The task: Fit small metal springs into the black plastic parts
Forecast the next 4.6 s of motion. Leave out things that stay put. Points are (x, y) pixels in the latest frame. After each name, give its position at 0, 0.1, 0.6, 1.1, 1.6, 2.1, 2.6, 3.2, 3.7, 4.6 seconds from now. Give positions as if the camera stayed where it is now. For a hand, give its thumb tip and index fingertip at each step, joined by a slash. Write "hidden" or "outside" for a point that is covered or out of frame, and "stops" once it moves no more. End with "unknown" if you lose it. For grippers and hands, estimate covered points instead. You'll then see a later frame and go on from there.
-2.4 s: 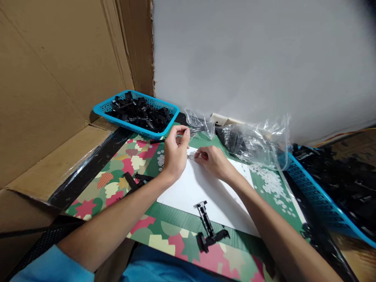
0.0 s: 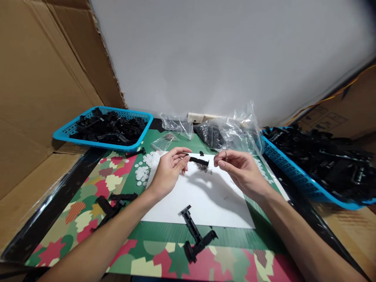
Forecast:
black plastic part: (199, 161) (202, 165) (207, 179) (203, 181) (202, 182) (200, 182) (200, 180) (206, 171) (205, 179) (205, 181)
thin metal pick tool: (226, 155) (227, 157) (234, 167) (232, 176) (230, 185) (227, 195) (228, 195) (224, 180) (224, 174) (224, 166)
left hand: (192, 155)/(191, 152) (196, 160)/(196, 155) (199, 168)/(202, 162) (196, 166)/(203, 164) (197, 169)/(205, 167) (197, 170)/(205, 169) (196, 167)/(203, 166) (202, 177)/(207, 163) (196, 180)/(207, 177) (198, 185)/(206, 184)
right hand: (216, 164)/(215, 160) (219, 167)/(219, 163) (220, 177)/(220, 176) (214, 195)/(217, 193) (211, 201)/(212, 199) (208, 199)/(208, 198) (208, 195)/(209, 191) (213, 178)/(212, 175) (223, 169)/(215, 162) (216, 167)/(215, 179)

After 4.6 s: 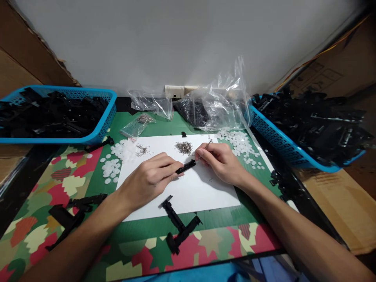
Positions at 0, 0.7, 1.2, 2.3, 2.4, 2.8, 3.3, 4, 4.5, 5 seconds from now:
black plastic part: (186, 167) (184, 167) (181, 158) (308, 96) (363, 76) (311, 89) (273, 93) hidden hidden hidden
thin metal pick tool: (207, 146) (206, 149) (219, 139) hidden hidden hidden hidden hidden hidden hidden
left hand: (179, 173)/(187, 171) (179, 172)/(188, 169) (173, 163)/(181, 158) (168, 150)/(170, 145) (167, 149)/(167, 145) (169, 150)/(170, 149) (167, 150)/(172, 148) (83, 114)/(91, 110) (51, 120)/(55, 119) (71, 122)/(69, 122)
right hand: (198, 150)/(198, 162) (197, 154)/(197, 164) (212, 141)/(200, 149) (314, 102)/(313, 98) (375, 84)/outside (324, 76)/(328, 81) (273, 89)/(279, 92) (195, 151)/(194, 154) (193, 160)/(193, 161) (193, 159)/(194, 162)

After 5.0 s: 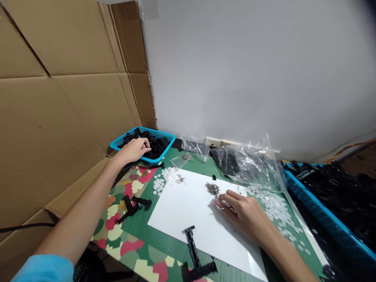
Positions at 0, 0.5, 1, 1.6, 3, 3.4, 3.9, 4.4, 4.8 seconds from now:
black plastic part: hidden (150, 130) (154, 145) (199, 179) (200, 189) (200, 180) (204, 184) stops
black plastic part with flat end: (192, 247) (192, 247) (192, 247) (197, 252) (203, 233) stops
left hand: (151, 149)/(149, 148) (152, 131)/(153, 129) (155, 132)/(157, 133) (200, 170)/(202, 176) (201, 174)/(199, 181) (209, 182)/(203, 169) (209, 183)/(209, 188) stops
right hand: (220, 201)/(220, 205) (221, 200)/(220, 204) (218, 203)/(216, 207) (195, 230)/(191, 233) (228, 190)/(229, 196) (225, 198)/(225, 200) (226, 199)/(226, 201) (229, 202)/(224, 200) (226, 198)/(224, 197)

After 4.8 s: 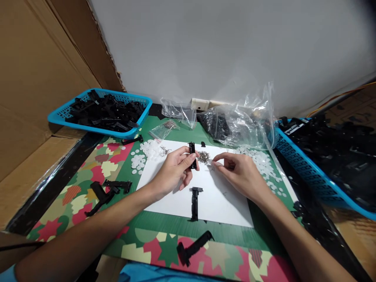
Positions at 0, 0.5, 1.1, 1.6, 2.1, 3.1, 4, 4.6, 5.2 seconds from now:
black plastic part: (192, 155) (193, 156) (201, 162) (199, 159) (201, 160) (199, 158) (198, 157) (199, 159) (194, 165)
thin metal pick tool: hidden hidden (225, 170) (225, 170) (223, 172) hidden hidden hidden (214, 194)
small metal spring: hidden (209, 164) (209, 164) (209, 166) (205, 166) (210, 163) (204, 169) (206, 165) (197, 177)
left hand: (199, 153)/(198, 157) (200, 154)/(200, 158) (208, 168)/(205, 172) (207, 164)/(202, 172) (211, 168)/(203, 174) (206, 162)/(210, 167) (207, 164)/(204, 170) (207, 164)/(203, 171) (200, 156)/(200, 169)
right hand: (216, 163)/(214, 163) (213, 164)/(213, 166) (212, 165)/(212, 167) (211, 165)/(211, 168) (208, 167)/(207, 169) (215, 164)/(212, 162) (208, 169)/(207, 168) (209, 166)/(207, 168) (206, 181)/(200, 183)

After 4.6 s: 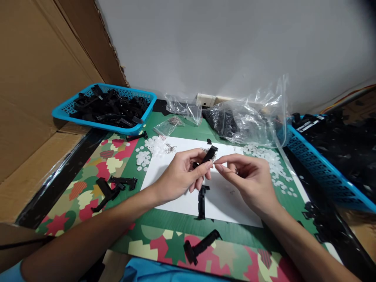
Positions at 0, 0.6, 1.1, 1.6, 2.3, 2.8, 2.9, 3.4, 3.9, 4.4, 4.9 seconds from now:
black plastic part: (207, 157) (203, 163) (204, 165) (203, 164) (200, 161) (210, 171) (208, 171) stops
thin metal pick tool: hidden (224, 193) (222, 200) (221, 203) (220, 185) (226, 174) (228, 172) (234, 162) (240, 162) (233, 166) (233, 153)
small metal spring: (214, 163) (205, 176) hidden hidden hidden hidden hidden hidden hidden hidden hidden
left hand: (217, 162)/(211, 169) (209, 154)/(208, 167) (212, 159)/(207, 169) (211, 158)/(206, 168) (208, 153)/(206, 162) (210, 167)/(205, 173) (208, 167)/(204, 173) stops
right hand: (217, 164)/(215, 166) (214, 179)/(208, 182) (214, 183)/(205, 179) (216, 184)/(202, 177) (207, 174)/(207, 167) (222, 171)/(219, 171) (230, 162)/(221, 167) (226, 163)/(222, 173) (228, 163)/(223, 171) (224, 167)/(217, 172) (228, 161)/(231, 172)

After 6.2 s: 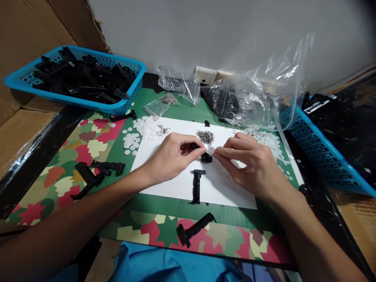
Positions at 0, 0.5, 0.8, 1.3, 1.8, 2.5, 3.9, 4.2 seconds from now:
black plastic part: (202, 154) (202, 153) (201, 153) (200, 153) (201, 153) (201, 154) (139, 102) (141, 107)
thin metal pick tool: hidden hidden (235, 143) (230, 150) (232, 149) (238, 143) (202, 135) (172, 129)
left hand: (206, 149)/(207, 154) (204, 149)/(206, 153) (201, 149)/(205, 153) (202, 148)/(205, 153) (204, 149)/(207, 153) (206, 148)/(206, 153) (140, 86)/(149, 93) (143, 90)/(150, 98)
right hand: (218, 154)/(213, 159) (224, 147)/(218, 149) (221, 146)/(215, 154) (217, 153)/(212, 158) (217, 152)/(212, 160) (226, 142)/(220, 154) (198, 137)/(193, 137) (174, 133)/(172, 135)

